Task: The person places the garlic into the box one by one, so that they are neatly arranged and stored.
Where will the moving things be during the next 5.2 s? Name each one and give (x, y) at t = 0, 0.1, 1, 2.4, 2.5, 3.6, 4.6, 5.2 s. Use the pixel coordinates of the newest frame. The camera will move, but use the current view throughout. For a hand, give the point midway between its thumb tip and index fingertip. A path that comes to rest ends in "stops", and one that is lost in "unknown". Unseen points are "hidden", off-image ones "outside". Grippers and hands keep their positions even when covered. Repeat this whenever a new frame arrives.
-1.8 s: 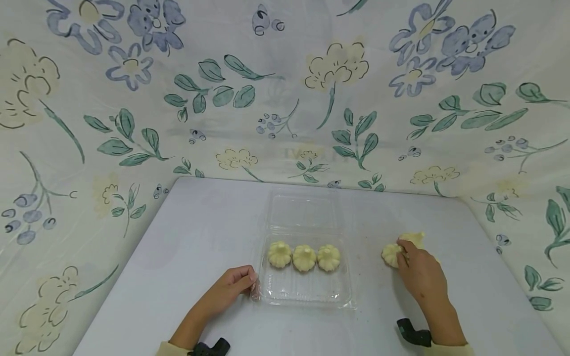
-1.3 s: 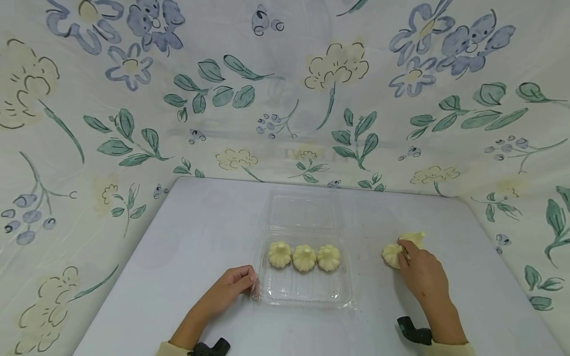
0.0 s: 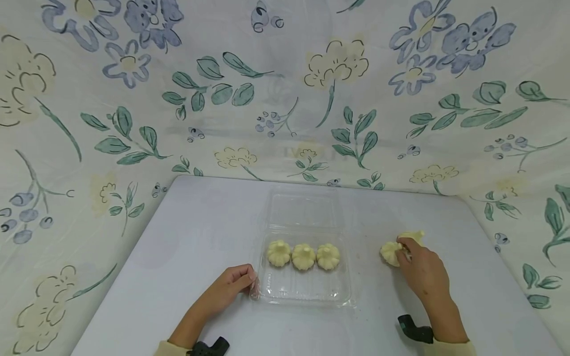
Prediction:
white garlic bulb: (390, 253) (389, 253) (376, 246) (308, 266) (305, 269) (285, 281) (280, 281) (279, 281)
right hand: (392, 247) (393, 247) (379, 245) (309, 264) (305, 266) (281, 275) (276, 272) (275, 276)

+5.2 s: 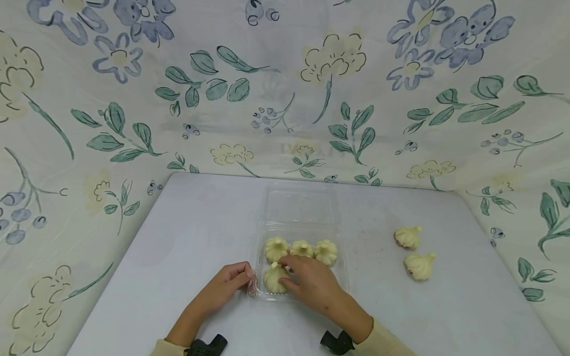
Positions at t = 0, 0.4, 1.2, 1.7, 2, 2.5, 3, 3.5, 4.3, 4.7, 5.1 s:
right hand: (273, 273) (275, 273) (303, 263) (330, 255) (347, 252) (377, 246) (403, 241) (419, 244) (418, 256) (414, 256) (410, 257)

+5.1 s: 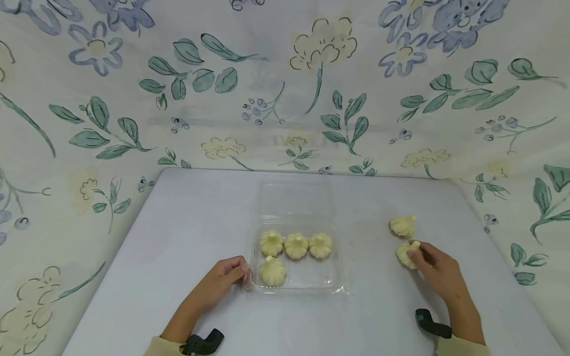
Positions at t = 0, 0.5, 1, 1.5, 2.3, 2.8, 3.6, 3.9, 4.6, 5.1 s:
white garlic bulb: (408, 255) (408, 255) (406, 255) (393, 251) (354, 244) (317, 257) (298, 273) (297, 274) stops
right hand: (405, 247) (404, 247) (402, 248) (388, 243) (347, 238) (309, 254) (288, 272) stops

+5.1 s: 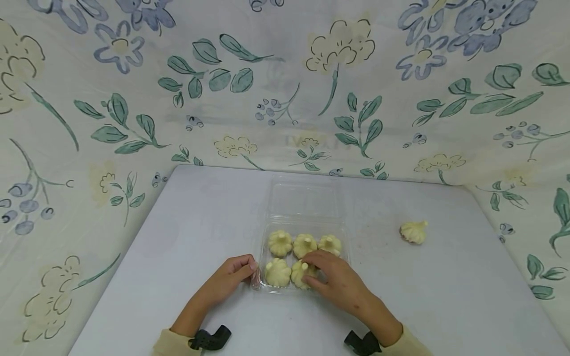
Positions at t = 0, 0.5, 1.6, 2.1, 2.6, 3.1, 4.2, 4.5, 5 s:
right hand: (296, 270) (301, 268) (354, 239) (390, 221) (409, 218) (416, 223) stops

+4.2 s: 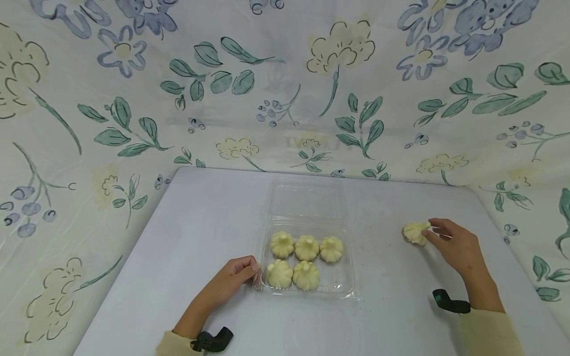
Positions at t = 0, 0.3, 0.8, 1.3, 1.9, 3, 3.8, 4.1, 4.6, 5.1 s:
white garlic bulb: (415, 233) (415, 233) (415, 233) (415, 232) (412, 230) (364, 249) (334, 270) (332, 271) stops
right hand: (421, 226) (421, 225) (418, 226) (418, 227) (416, 226) (366, 244) (332, 265) (330, 267) (327, 270) (327, 272)

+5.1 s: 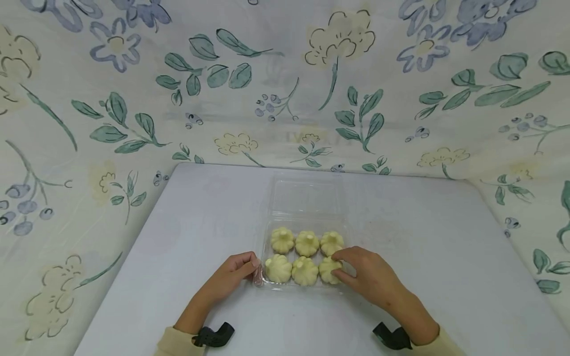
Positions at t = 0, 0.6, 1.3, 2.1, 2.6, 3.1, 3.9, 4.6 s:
left hand: (252, 270) (253, 269) (252, 247) (260, 204) (262, 202) (262, 200) (259, 210) (254, 221)
right hand: (326, 268) (329, 261) (350, 224) (342, 211) (344, 208) (346, 206) (354, 206) (369, 223)

